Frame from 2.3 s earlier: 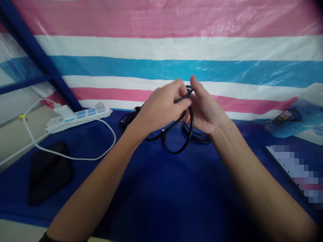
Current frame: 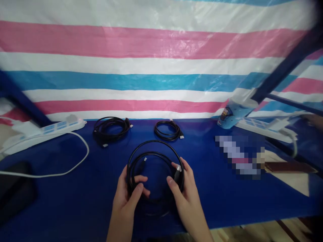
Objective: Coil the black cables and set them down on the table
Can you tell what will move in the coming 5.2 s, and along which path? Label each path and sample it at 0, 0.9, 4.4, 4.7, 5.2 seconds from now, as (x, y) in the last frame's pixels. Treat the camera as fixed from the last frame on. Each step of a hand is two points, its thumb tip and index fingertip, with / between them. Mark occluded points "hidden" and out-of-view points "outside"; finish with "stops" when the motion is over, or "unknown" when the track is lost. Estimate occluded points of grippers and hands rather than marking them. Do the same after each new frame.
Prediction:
black HDMI cable: (154, 173) (155, 182) (155, 182) (145, 179) (118, 83)
left hand: (141, 181)/(130, 167) (136, 184)/(134, 172) (136, 139)/(142, 145) (129, 111)/(132, 121) unknown
right hand: (170, 176)/(173, 162) (181, 172)/(181, 162) outside/(150, 218) (152, 125)/(148, 116) (101, 90)/(100, 64)

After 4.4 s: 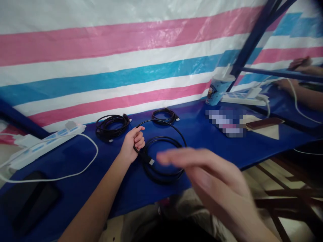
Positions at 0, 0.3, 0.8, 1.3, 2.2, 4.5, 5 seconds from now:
black HDMI cable: (163, 155) (156, 144) (122, 67) (129, 55) (146, 93) (123, 50) (145, 55)
left hand: (139, 124)/(145, 129) (132, 92)/(136, 100) unknown
right hand: (182, 179)/(166, 158) (151, 105)/(146, 100) (111, 73)/(105, 54) (136, 15)/(122, 31) (140, 75)/(145, 84) (128, 47)/(129, 34) (146, 30)/(151, 45)

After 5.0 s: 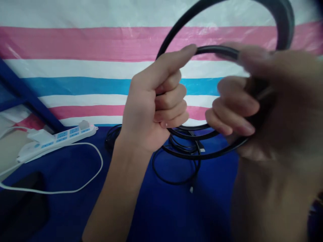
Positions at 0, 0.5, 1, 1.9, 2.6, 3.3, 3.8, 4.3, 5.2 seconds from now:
black HDMI cable: (217, 91) (204, 101) (210, 98) (189, 125) (180, 126) (188, 137) (195, 112) (205, 137) (203, 101)
left hand: (190, 48)/(153, 89) (203, 72)/(170, 97) (197, 71)/(163, 94) (172, 100)/(168, 116) (179, 74)/(151, 96) (211, 70)/(179, 124) (181, 57)/(179, 96) (216, 118)/(203, 124) (182, 71)/(153, 91)
right hand: (248, 44)/(239, 73) (207, 90)/(210, 90) (218, 74)/(208, 76) (189, 114)/(208, 127) (184, 104)/(194, 111) (191, 108)/(189, 122) (206, 87)/(202, 100) (198, 116)/(204, 121) (220, 75)/(203, 79)

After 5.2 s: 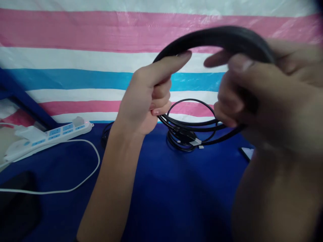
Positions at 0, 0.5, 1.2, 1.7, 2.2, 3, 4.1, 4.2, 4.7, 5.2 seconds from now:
black HDMI cable: (212, 91) (210, 91) (179, 70) (203, 81) (201, 122) (187, 71) (203, 127) (201, 126) (183, 121) (200, 60)
left hand: (188, 56)/(154, 79) (185, 70)/(153, 82) (158, 63)/(146, 89) (191, 51)/(159, 82) (213, 138)/(225, 75) (172, 27)/(167, 63) (187, 66)/(168, 104) (200, 63)/(174, 102) (198, 66)/(179, 101) (130, 10)/(148, 61)
right hand: (235, 58)/(213, 64) (239, 53)/(217, 72) (191, 66)/(189, 59) (206, 70)/(203, 70) (203, 103)/(207, 111) (215, 51)/(206, 70) (244, 60)/(200, 110) (238, 63)/(198, 107) (195, 91)/(192, 117) unknown

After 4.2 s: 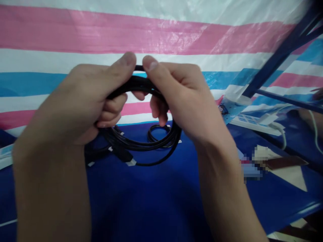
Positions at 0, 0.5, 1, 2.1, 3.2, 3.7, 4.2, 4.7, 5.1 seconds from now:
black HDMI cable: (139, 118) (129, 115) (119, 55) (164, 131) (163, 134) stops
left hand: (129, 58)/(116, 98) (125, 60)/(118, 95) (42, 1)/(80, 57) (158, 125)/(155, 120) (158, 129)/(156, 123) (162, 137)/(160, 131) (111, 156)/(107, 146) (100, 153)/(103, 150) (104, 164)/(104, 159)
right hand: (141, 54)/(140, 100) (108, 82)/(134, 110) unknown

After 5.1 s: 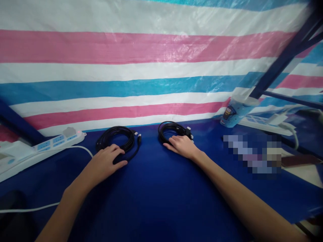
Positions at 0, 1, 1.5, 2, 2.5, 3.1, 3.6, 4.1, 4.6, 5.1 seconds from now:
black HDMI cable: (118, 141) (137, 139) (145, 148) (140, 148) (153, 151) (156, 158) (154, 162) (159, 175) (160, 153) (162, 136)
left hand: (126, 160)/(124, 156) (143, 162)/(138, 147) (158, 166)/(156, 158) unknown
right hand: (166, 147)/(170, 142) (159, 153)/(159, 164) (159, 157)/(158, 158) (168, 157)/(148, 164) (158, 155)/(167, 160) (162, 147)/(160, 146) (156, 159)/(151, 145) (163, 170)/(158, 167) (165, 153)/(161, 149) (169, 141)/(164, 139)

